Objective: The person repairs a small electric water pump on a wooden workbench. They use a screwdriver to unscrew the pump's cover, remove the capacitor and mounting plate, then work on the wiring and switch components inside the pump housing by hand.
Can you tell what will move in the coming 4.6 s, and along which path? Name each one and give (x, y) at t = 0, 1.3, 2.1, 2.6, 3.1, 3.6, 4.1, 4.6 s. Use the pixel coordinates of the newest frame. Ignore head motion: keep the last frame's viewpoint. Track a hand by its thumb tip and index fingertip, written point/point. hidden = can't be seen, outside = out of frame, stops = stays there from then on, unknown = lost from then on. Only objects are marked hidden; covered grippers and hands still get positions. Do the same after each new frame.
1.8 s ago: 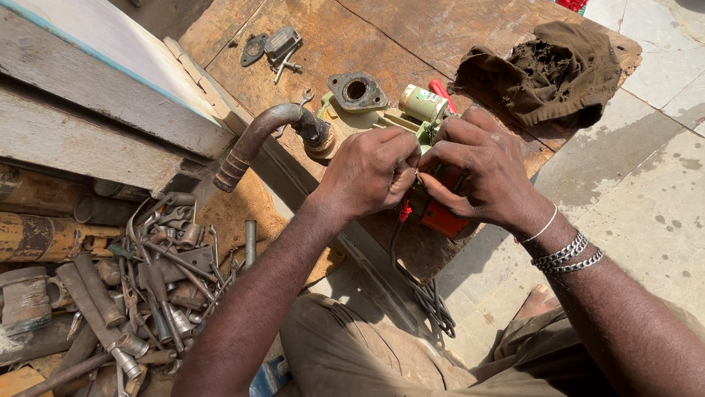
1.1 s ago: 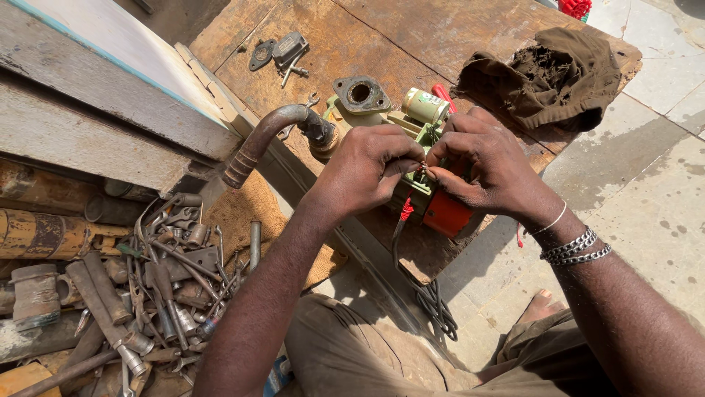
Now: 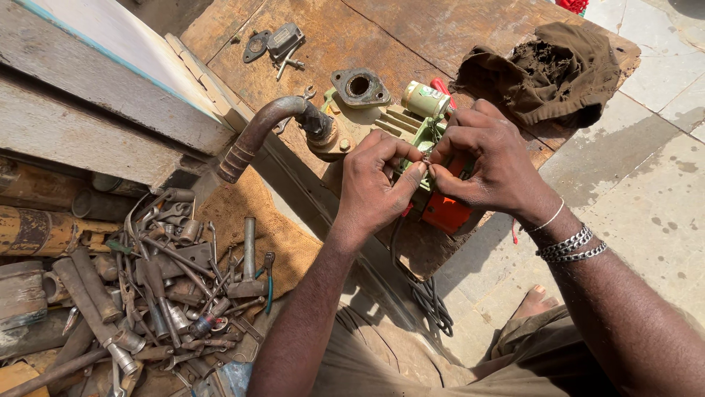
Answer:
red pump wire with bare end: (427, 162) (444, 145) (450, 143) (446, 142) (448, 143) (441, 144) (433, 149) (429, 151)
left hand: (421, 167)/(416, 158) (443, 157)/(441, 145) (447, 154)/(444, 146) (445, 156)/(441, 145) (444, 153)/(436, 145) (440, 150)/(433, 145) (430, 160)/(422, 153) (431, 150)/(425, 152)
right hand: (437, 175)/(453, 162) (476, 153)/(454, 143) (477, 144)/(458, 132) (459, 143)/(467, 141) (489, 145)/(472, 124) (455, 151)/(451, 135) (458, 128)/(465, 122) (445, 160)/(441, 143)

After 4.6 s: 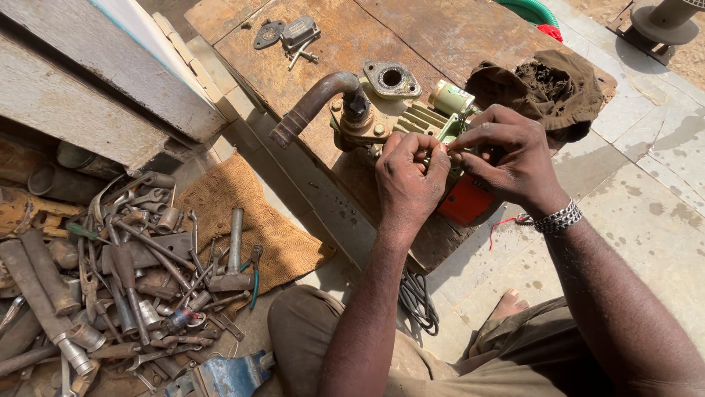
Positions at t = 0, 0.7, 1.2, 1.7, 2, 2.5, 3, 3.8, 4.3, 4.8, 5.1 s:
red pump wire with bare end: (446, 148) (442, 150) (441, 144) (443, 157) (443, 157) (438, 157) (439, 155) (440, 154) (437, 155) stops
left hand: (444, 148)/(437, 150) (428, 172)/(436, 145) (433, 132)/(447, 107) (422, 189)/(425, 185) (409, 181)/(407, 169) (433, 167)/(425, 163) (442, 179)/(433, 176) (431, 163)/(432, 152) (423, 158)/(433, 138) (429, 156)/(434, 143) (423, 151)/(432, 141)
right hand: (457, 158)/(455, 143) (452, 144)/(459, 131) (440, 158)/(451, 146) (479, 135)/(483, 138) (481, 129)/(486, 136) (499, 108)/(507, 131) (437, 161)/(447, 144) (451, 152)/(445, 145) (454, 161)/(447, 152) (450, 160)/(452, 154) (448, 159)/(455, 150)

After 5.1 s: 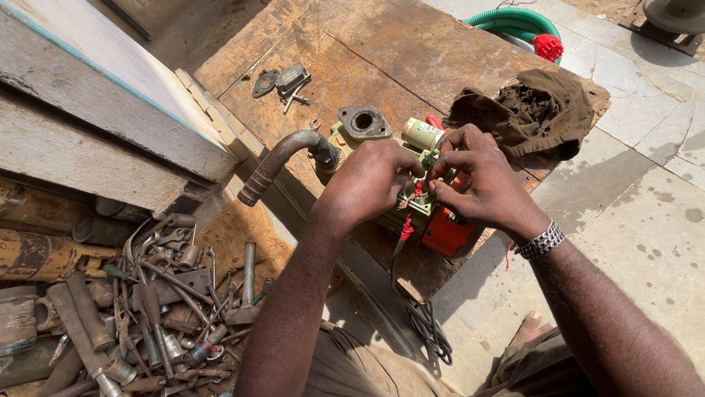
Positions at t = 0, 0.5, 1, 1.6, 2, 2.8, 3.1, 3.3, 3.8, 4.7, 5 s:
left hand: (409, 184)/(416, 174) (420, 178)/(422, 172) (413, 178)/(413, 165) (407, 177)/(409, 168) (414, 186)/(414, 170) (392, 195)/(388, 175) (402, 177)/(390, 177) (406, 185)/(395, 177) (403, 173)/(396, 164) (420, 199)/(414, 187) (413, 201)/(412, 186)

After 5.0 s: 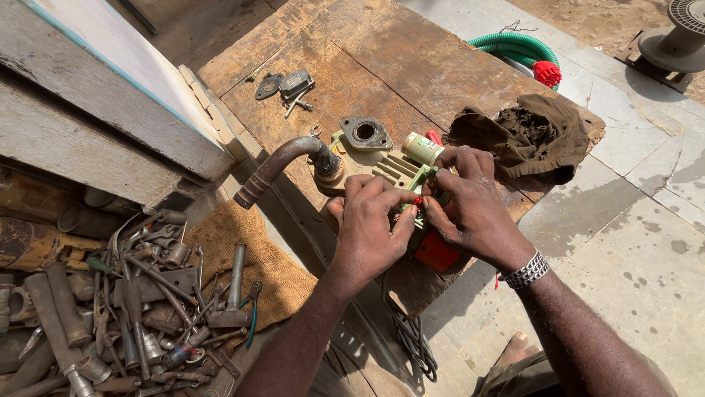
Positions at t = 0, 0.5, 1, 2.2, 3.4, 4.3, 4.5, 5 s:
red pump wire with bare end: (418, 201) (420, 199) (422, 208) (435, 210) stops
left hand: (409, 214)/(409, 199) (414, 208)/(413, 200) (414, 231)/(409, 207) (426, 234)/(425, 213) stops
right hand: (427, 207)/(436, 192) (423, 206)/(436, 198) (432, 211)/(438, 204) (445, 224)/(450, 210) (438, 218)/(442, 208) (439, 216)/(440, 202) (439, 215)/(441, 201) (443, 211)/(440, 196)

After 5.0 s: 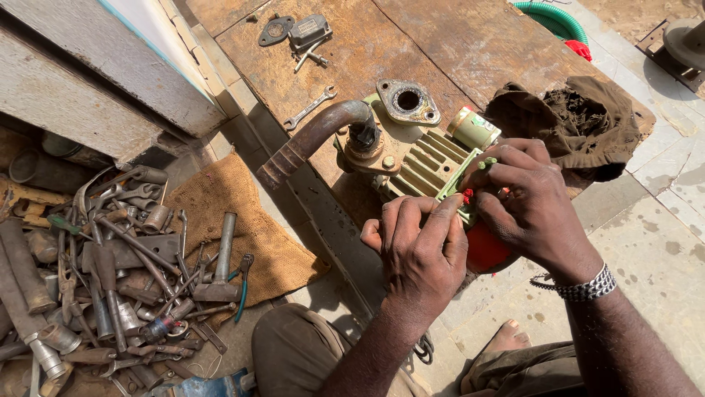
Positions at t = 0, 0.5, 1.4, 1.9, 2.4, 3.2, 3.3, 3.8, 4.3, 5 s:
red pump wire with bare end: (467, 196) (464, 194) (460, 200) (454, 207) (448, 214) (440, 213) (441, 210) (443, 202) (443, 198) (445, 194)
left hand: (458, 220)/(457, 198) (458, 220)/(453, 193) (453, 208)/(459, 194) (464, 204)/(451, 200) (445, 216)/(440, 207) (440, 214)/(437, 200) (440, 212)/(437, 198) (440, 205)/(436, 194) (439, 201)/(434, 190) (439, 198)/(435, 189)
right hand: (478, 199)/(476, 182) (476, 199)/(483, 193) (471, 201)/(472, 181) (494, 205)/(485, 197) (488, 212)/(484, 200) (474, 234)/(455, 197) (478, 235)/(457, 197) (462, 226)/(457, 195) (462, 217)/(456, 190) (452, 213)/(458, 191)

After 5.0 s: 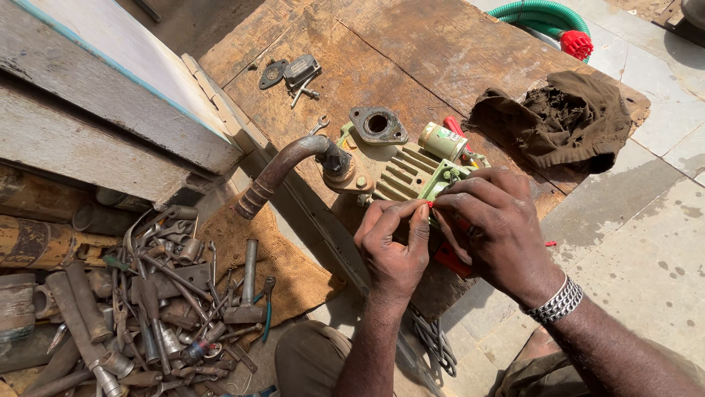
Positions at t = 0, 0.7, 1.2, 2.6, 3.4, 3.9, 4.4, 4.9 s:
left hand: (425, 208)/(420, 200) (431, 210)/(429, 201) (430, 211)/(426, 199) (411, 198)/(418, 192) (418, 197)/(411, 195) (427, 213)/(413, 186) (436, 211)/(429, 200) (432, 201)/(426, 192)
right hand: (438, 222)/(439, 200) (438, 211)/(448, 190) (455, 215)/(440, 189) (435, 217)/(435, 198) (429, 226)/(437, 196) (433, 204)/(437, 190) (432, 192)/(434, 179) (452, 203)/(433, 178)

